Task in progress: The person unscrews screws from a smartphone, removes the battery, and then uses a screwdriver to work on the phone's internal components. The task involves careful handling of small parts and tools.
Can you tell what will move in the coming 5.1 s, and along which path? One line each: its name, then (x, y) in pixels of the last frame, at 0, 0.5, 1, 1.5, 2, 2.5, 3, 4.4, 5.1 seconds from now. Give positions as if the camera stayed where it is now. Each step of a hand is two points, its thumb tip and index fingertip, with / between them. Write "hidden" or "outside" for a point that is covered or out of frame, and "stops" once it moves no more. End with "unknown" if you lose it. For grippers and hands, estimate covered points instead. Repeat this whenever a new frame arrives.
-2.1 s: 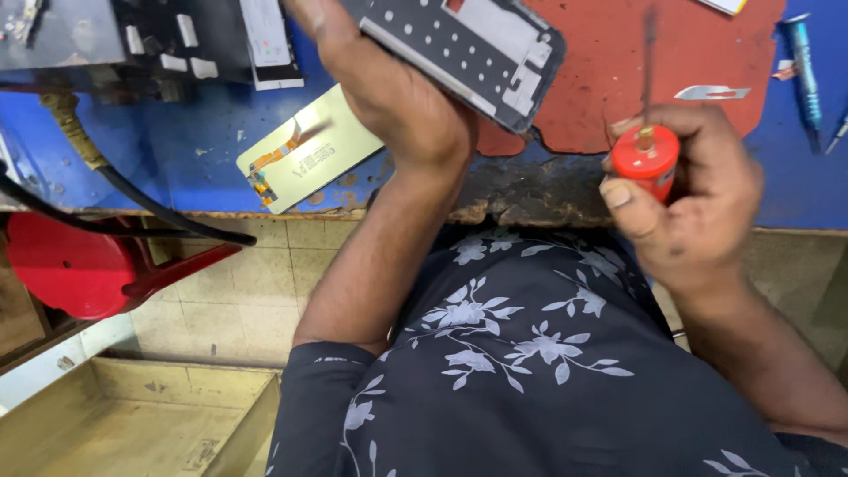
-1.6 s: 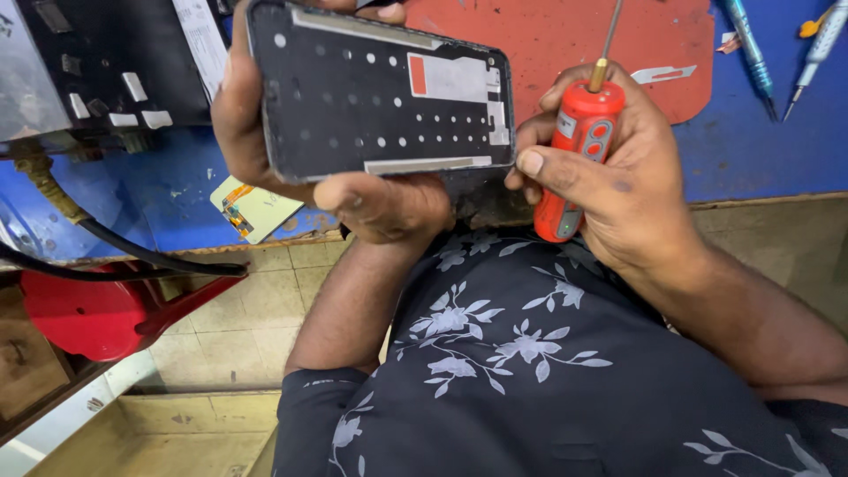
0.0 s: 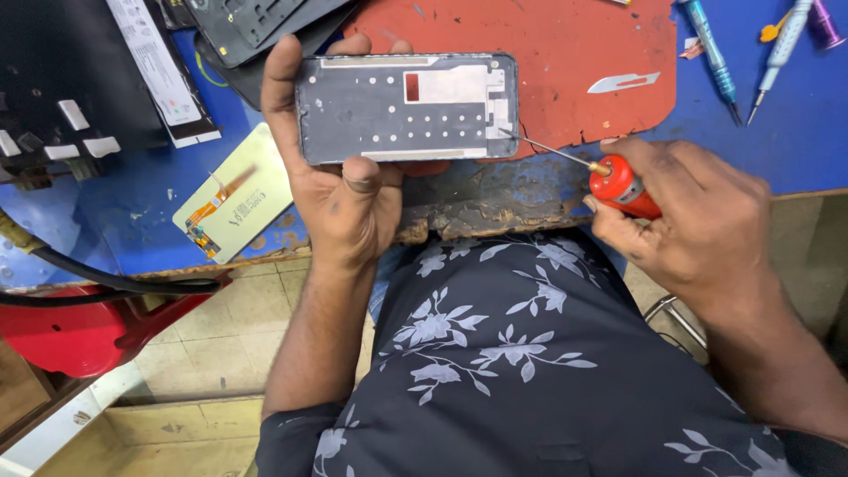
black phone frame: (407, 107) (397, 111) (401, 131) (398, 138) (401, 139) (432, 120) (446, 106) (426, 97) (426, 97)
red rotary glue remover tool: (624, 187) (607, 197) (606, 199) (591, 204) (584, 206) (603, 179) (562, 214) (448, 279) (480, 194)
silver scalpel blade: (623, 82) (623, 82) (623, 82) (623, 82) (623, 82) (623, 82) (623, 82) (500, 144) (507, 139)
left hand: (369, 128)/outside (376, 146)/outside (386, 199)/(287, 68) (395, 199)/(286, 54) (397, 208)/(297, 61) (443, 175)/(354, 61) (437, 132)/(407, 69) (479, 181)/(506, 190) (485, 199)/(492, 196)
right hand: (589, 196)/(616, 148) (574, 208)/(603, 158) (581, 210)/(594, 161) (570, 213)/(578, 164) (568, 210)/(572, 166) (569, 194)/(587, 137) (560, 222)/(555, 163) (538, 145)/(536, 139) (528, 130)/(532, 132)

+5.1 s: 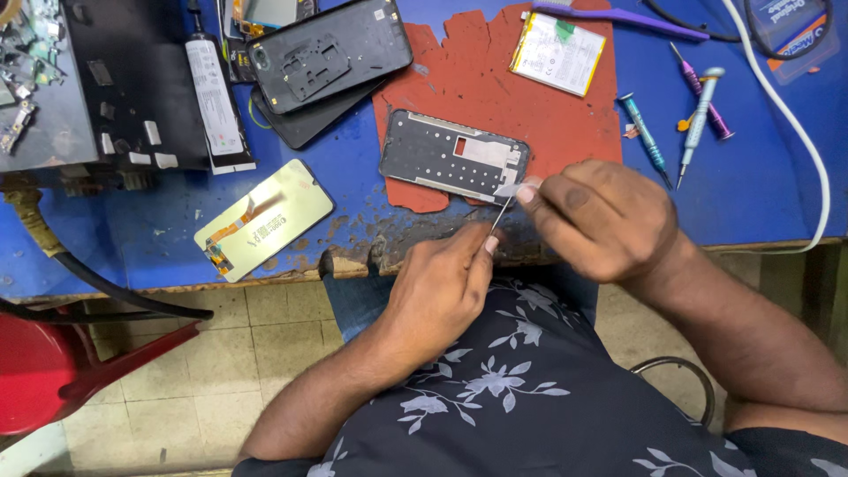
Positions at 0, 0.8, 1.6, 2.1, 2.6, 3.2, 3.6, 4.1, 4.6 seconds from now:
red rotary glue remover tool: (488, 236) (486, 233) (494, 229) (490, 236) (484, 237) (514, 257) (518, 280) (555, 272) (590, 246)
silver scalpel blade: (517, 189) (505, 200) (535, 175) (512, 202) (557, 172) (604, 141) stops
left hand: (493, 239)/(496, 238) (485, 240)/(489, 239) (486, 252)/(494, 249) (488, 250)/(492, 248) (480, 251)/(491, 251) (479, 213)/(514, 225) (413, 205)/(451, 225) (326, 217)/(325, 247) (354, 194)/(338, 156)
right hand: (529, 186)/(533, 187) (530, 209)/(522, 199) (565, 183)/(547, 166) (536, 212)/(529, 197) (635, 123)/(649, 136) (494, 292)/(496, 205) (506, 318)/(490, 276) (542, 300)/(525, 260) (562, 260)/(579, 220)

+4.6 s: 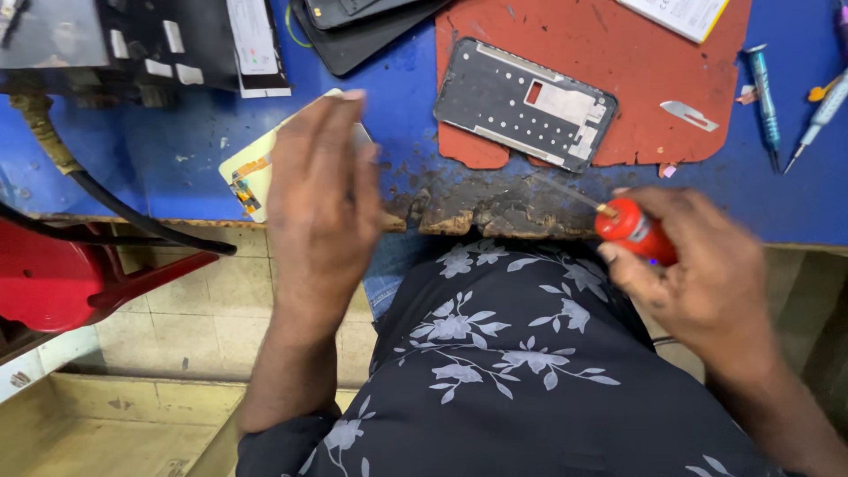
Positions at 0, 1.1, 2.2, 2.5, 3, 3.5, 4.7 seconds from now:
black phone frame: (526, 105) (538, 73) (532, 87) (531, 88) (523, 94) (513, 100) (514, 91)
red rotary glue remover tool: (635, 232) (667, 196) (641, 182) (632, 182) (618, 182) (603, 185) (675, 181)
left hand: (372, 142)/(359, 93) (493, 131)/(467, 54) (478, 145)/(452, 84) (477, 147)/(451, 87) (473, 156)/(450, 87) (472, 159)/(451, 92) (468, 162)/(441, 73)
right hand: (599, 244)/(627, 201) (645, 206)/(677, 163) (616, 196)/(649, 152) (608, 193)/(639, 149) (598, 195)/(623, 151) (592, 193)/(610, 155) (640, 190)/(673, 146)

